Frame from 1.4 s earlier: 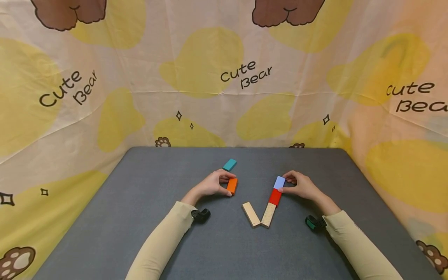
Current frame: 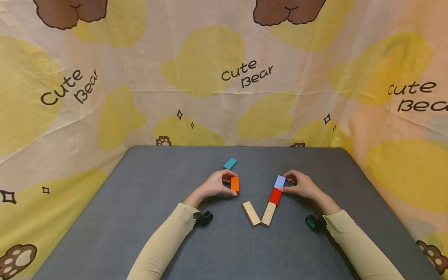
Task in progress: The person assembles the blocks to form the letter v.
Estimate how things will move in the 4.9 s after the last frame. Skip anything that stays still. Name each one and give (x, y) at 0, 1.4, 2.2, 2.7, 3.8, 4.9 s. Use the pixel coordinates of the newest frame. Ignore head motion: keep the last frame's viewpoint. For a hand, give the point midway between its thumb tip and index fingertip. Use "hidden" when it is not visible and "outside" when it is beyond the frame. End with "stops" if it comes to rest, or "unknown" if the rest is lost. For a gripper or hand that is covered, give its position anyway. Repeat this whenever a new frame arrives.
orange block: (235, 184) (238, 188) (241, 190) (241, 191) stops
left hand: (235, 185) (238, 189) (241, 192) stops

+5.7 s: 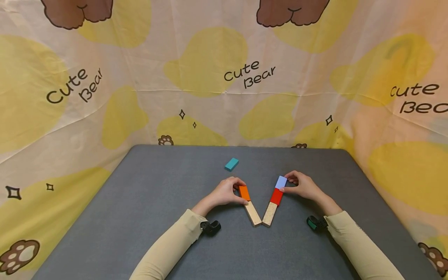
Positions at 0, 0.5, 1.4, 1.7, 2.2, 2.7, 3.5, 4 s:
left hand: (244, 195) (244, 195) (242, 194) (241, 194) (241, 194) (241, 194) (237, 182) (231, 170)

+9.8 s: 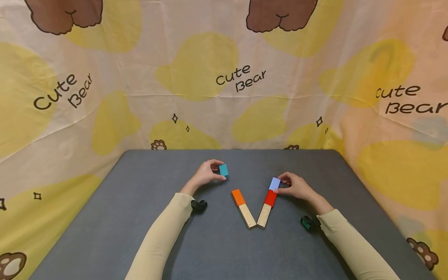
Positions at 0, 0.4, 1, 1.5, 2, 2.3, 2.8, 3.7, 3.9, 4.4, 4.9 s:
teal block: (223, 170) (226, 170) (228, 171) (230, 174) (231, 176) (232, 177) (233, 179) stops
left hand: (222, 171) (225, 172) (227, 173) (229, 175) (230, 177) stops

